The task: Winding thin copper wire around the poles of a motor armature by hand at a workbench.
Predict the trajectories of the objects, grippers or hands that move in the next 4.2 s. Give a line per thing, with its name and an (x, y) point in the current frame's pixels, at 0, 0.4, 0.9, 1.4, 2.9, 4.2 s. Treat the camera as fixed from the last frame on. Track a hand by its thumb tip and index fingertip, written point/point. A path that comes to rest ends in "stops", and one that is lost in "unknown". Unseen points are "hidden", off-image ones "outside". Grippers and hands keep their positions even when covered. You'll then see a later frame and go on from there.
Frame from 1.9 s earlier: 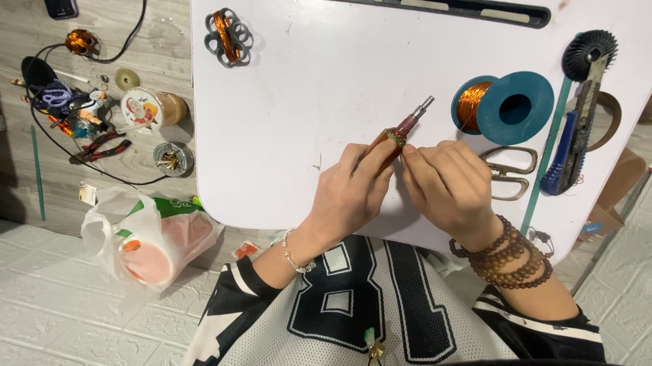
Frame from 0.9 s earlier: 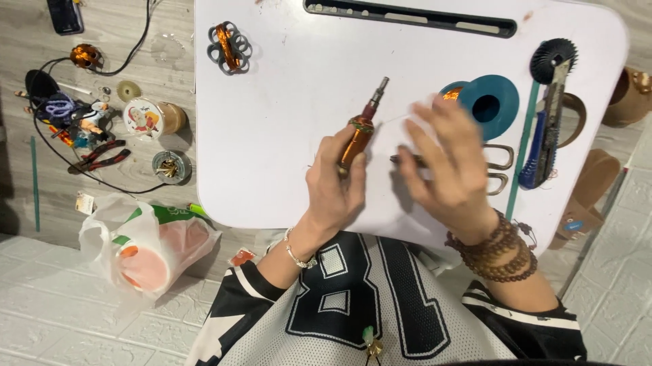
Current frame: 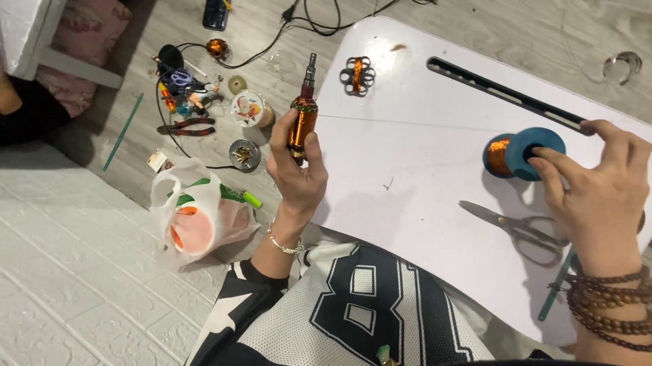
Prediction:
copper-wound motor armature: (304, 117) (281, 128) (349, 165) (393, 173) (411, 185) (411, 179)
teal spool of copper wire: (522, 155) (549, 153) (571, 152) stops
left hand: (307, 135)/(291, 115) (288, 150)/(266, 135) (349, 190)/(336, 169) (389, 201)/(378, 180) (398, 207)/(399, 170) (407, 189)/(413, 161)
right hand: (538, 156)/(542, 152) (578, 148)/(573, 145) (460, 188)/(476, 149) (414, 200)/(418, 192) (434, 188)/(429, 195) (427, 181)/(426, 190)

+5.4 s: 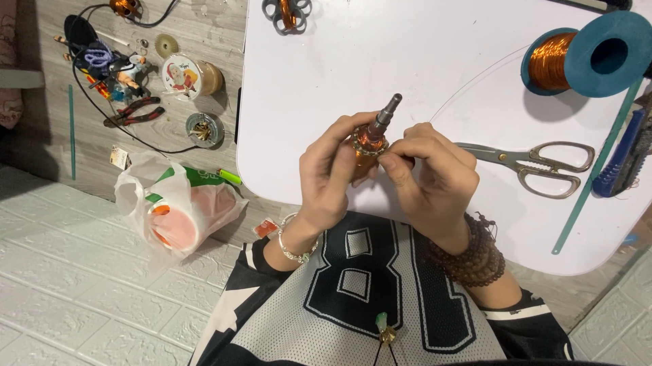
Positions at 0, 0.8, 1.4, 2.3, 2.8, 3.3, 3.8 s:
copper-wound motor armature: (369, 142) (364, 134) (367, 133) (373, 138) (372, 134) (366, 131) (369, 127)
left hand: (352, 146)/(375, 115) (356, 142)/(369, 103) (350, 141)/(371, 108) (351, 142)/(373, 113) (364, 143)/(364, 101) (369, 147)/(374, 108) (352, 127)/(374, 102)
right hand: (381, 146)/(384, 159) (384, 147)/(384, 156) (394, 148)/(393, 154) (385, 143)/(386, 156) (385, 138)/(388, 147) (389, 132)/(388, 141) (383, 131)/(386, 136)

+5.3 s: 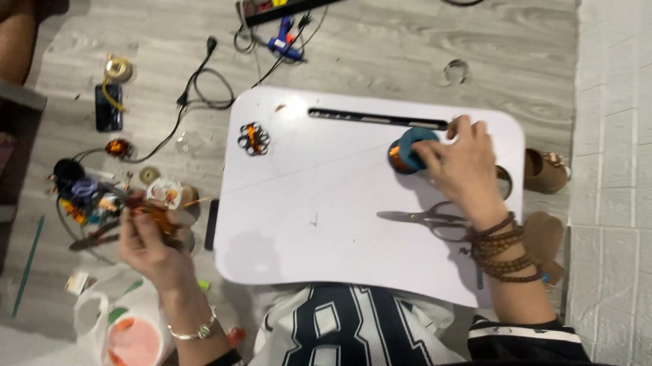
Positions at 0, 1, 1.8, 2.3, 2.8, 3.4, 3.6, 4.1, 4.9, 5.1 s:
copper-wound motor armature: (151, 216) (300, 208) (317, 202) (316, 203) (315, 197) (316, 194) (315, 198) (317, 195) stops
teal spool of copper wire: (413, 151) (443, 139) stops
left hand: (138, 214)/(137, 195) (308, 215)/(305, 188) (307, 208)/(313, 184) (303, 209)/(315, 189) (321, 206)/(315, 180) (302, 199)/(314, 180) (318, 207)/(317, 181) (306, 201)/(315, 177) stops
right hand: (416, 145)/(427, 153) (322, 219)/(320, 215) (337, 203)/(336, 206) (334, 202)/(333, 204) (329, 198)/(328, 201) (330, 195)/(330, 200) (330, 195)/(330, 200) (332, 196)/(333, 199) (338, 199)/(337, 201) (340, 196)/(339, 199)

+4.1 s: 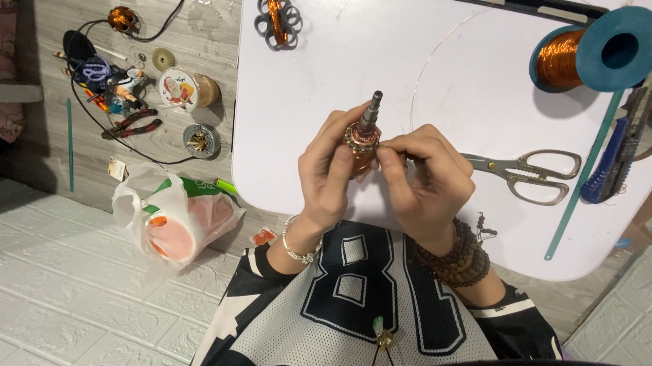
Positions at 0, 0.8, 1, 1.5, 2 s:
left hand: (345, 146)/(363, 107) (341, 144)/(362, 111) (347, 145)/(365, 109) (350, 149)/(369, 116) (354, 155)/(374, 114)

